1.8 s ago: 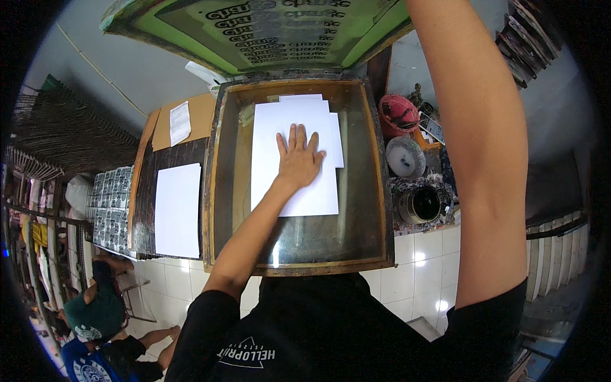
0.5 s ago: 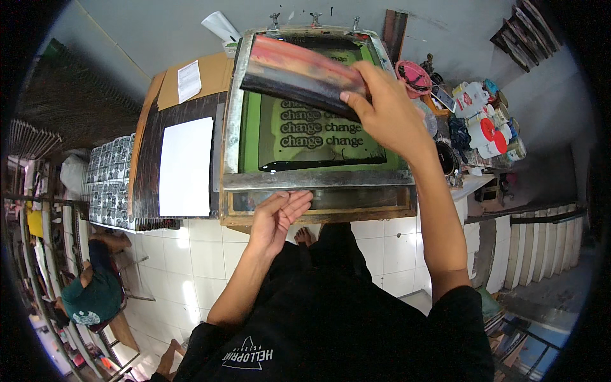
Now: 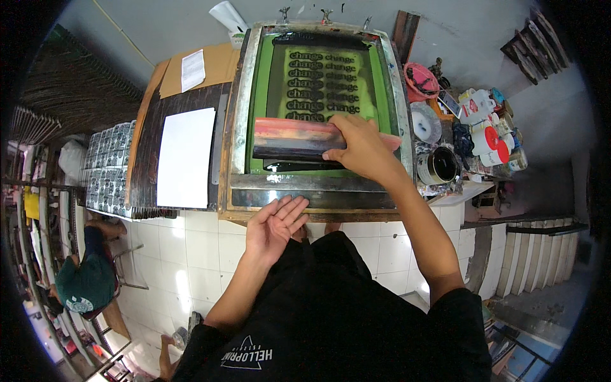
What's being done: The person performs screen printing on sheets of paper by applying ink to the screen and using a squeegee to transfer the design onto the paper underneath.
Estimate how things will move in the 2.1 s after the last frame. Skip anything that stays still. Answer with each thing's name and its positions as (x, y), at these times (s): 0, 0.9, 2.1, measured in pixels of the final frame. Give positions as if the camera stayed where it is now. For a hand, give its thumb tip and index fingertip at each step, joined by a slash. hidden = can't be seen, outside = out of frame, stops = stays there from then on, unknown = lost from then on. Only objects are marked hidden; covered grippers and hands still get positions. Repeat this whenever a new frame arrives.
squeegee with reddish wooden handle: (325, 141) (321, 154) (317, 38)
left hand: (274, 199)/(291, 198) (266, 204)/(284, 198) (262, 213)/(281, 208)
right hand: (329, 156)/(334, 127) (324, 160)/(325, 143) (318, 47)/(320, 30)

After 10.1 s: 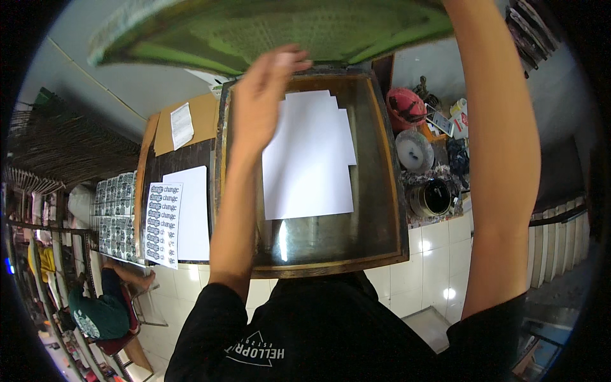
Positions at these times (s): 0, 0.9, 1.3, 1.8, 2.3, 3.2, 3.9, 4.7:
green mesh printing screen with metal frame: (282, 24) (297, 159) (299, 166) (297, 158) (296, 157) (297, 159) (297, 159) (299, 163)
squeegee with reddish wooden handle: hidden (290, 77) (297, 120) (300, 213) (300, 220) (293, 130) (289, 78) (297, 119)
left hand: (287, 58)/(291, 49) (281, 263)/(285, 269) (279, 260)/(282, 265) (273, 255)/(280, 258) (264, 259)/(279, 252) (263, 268)/(279, 266) (264, 269)/(276, 273) (262, 262)/(278, 258)
right hand: outside (292, 83)/(292, 70) (297, 125)/(299, 110) (306, 217)/(305, 202) (305, 231)/(304, 212) (301, 138)/(295, 122) (292, 85)/(293, 70) (300, 125)/(302, 109)

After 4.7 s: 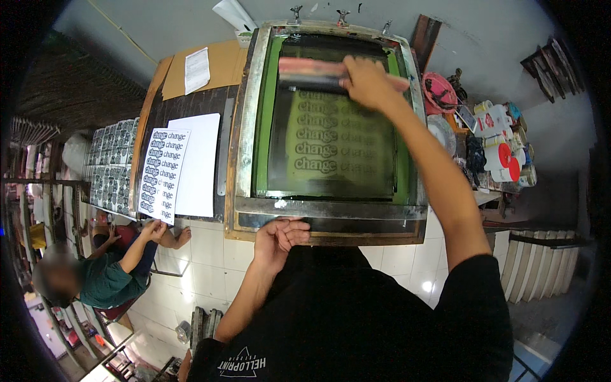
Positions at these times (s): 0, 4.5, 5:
white paper sheet: (195, 165) (309, 142) (324, 134)
left hand: (281, 221)/(299, 219) (358, 114)/(350, 88) unknown

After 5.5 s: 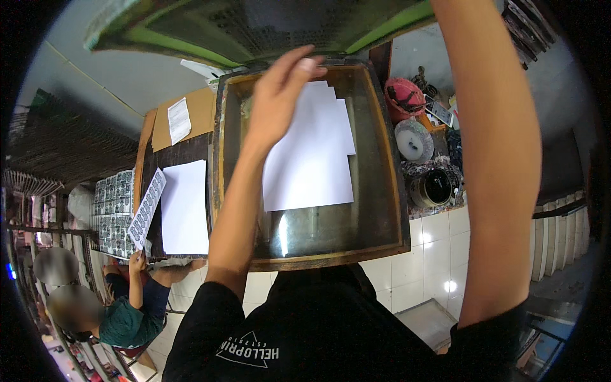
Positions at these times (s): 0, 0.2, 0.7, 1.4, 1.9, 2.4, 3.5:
green mesh printing screen with metal frame: (277, 21) (286, 65) (301, 145) stops
squeegee with reddish wooden handle: hidden (259, 27) (304, 196) (304, 196) (297, 116) (292, 72) (308, 199)
left hand: (305, 63)/(306, 53) (205, 151)/(246, 132) (275, 246)/(285, 242) (272, 251)/(285, 247) (272, 258)/(283, 261) (273, 261)/(284, 264) (271, 250)/(285, 244)
right hand: outside (301, 18)/(307, 3) (308, 210)/(310, 185) (310, 196)/(305, 185) (302, 124)/(296, 108) (295, 83)/(291, 65) (312, 203)/(310, 190)

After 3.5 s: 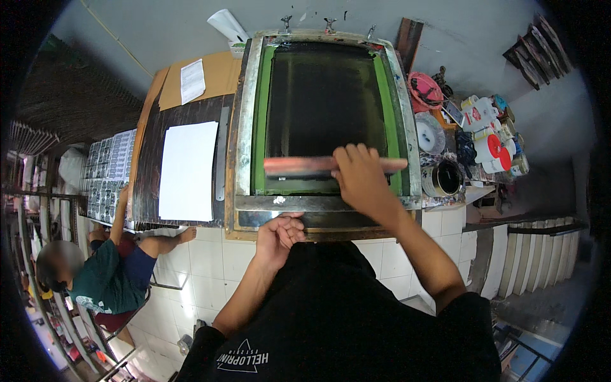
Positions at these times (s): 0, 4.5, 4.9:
squeegee with reddish wooden handle: (335, 167) hidden (352, 88)
left hand: (285, 218)/(299, 214) (373, 35)/(356, 25) (290, 189)/(307, 199)

